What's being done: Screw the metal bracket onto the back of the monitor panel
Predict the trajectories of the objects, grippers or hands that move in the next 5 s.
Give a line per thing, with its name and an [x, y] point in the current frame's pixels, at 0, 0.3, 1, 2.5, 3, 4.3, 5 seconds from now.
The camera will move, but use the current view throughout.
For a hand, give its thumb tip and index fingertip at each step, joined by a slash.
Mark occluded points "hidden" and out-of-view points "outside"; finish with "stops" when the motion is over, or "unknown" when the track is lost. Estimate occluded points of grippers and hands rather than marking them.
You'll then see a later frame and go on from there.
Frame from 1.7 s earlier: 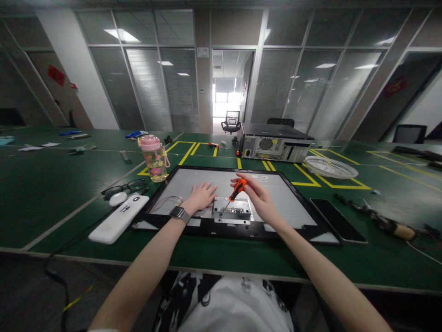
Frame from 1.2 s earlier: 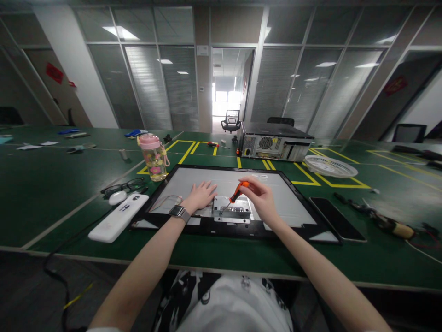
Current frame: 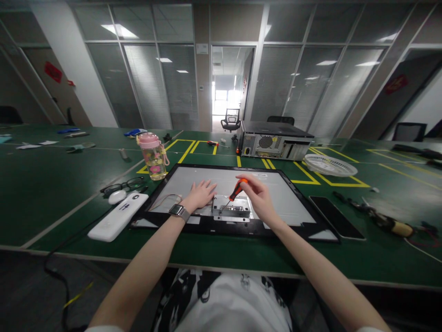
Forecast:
orange and black screwdriver: [234, 195] [234, 195] [233, 193] [249, 188] stops
right hand: [240, 183]/[236, 178] [241, 184]/[237, 181] [239, 187]/[234, 175] [248, 181]/[251, 170] [243, 186]/[244, 175] [247, 184]/[248, 174] [254, 177]/[248, 176]

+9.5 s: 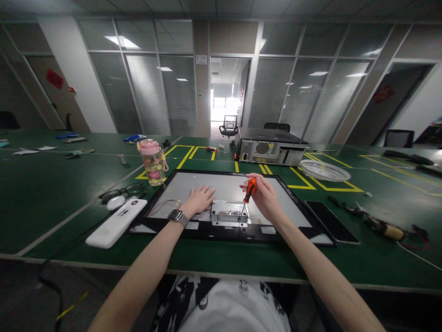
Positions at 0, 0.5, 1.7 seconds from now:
right hand: [256, 178]/[248, 179] [257, 179]/[251, 185] [247, 190]/[242, 179]

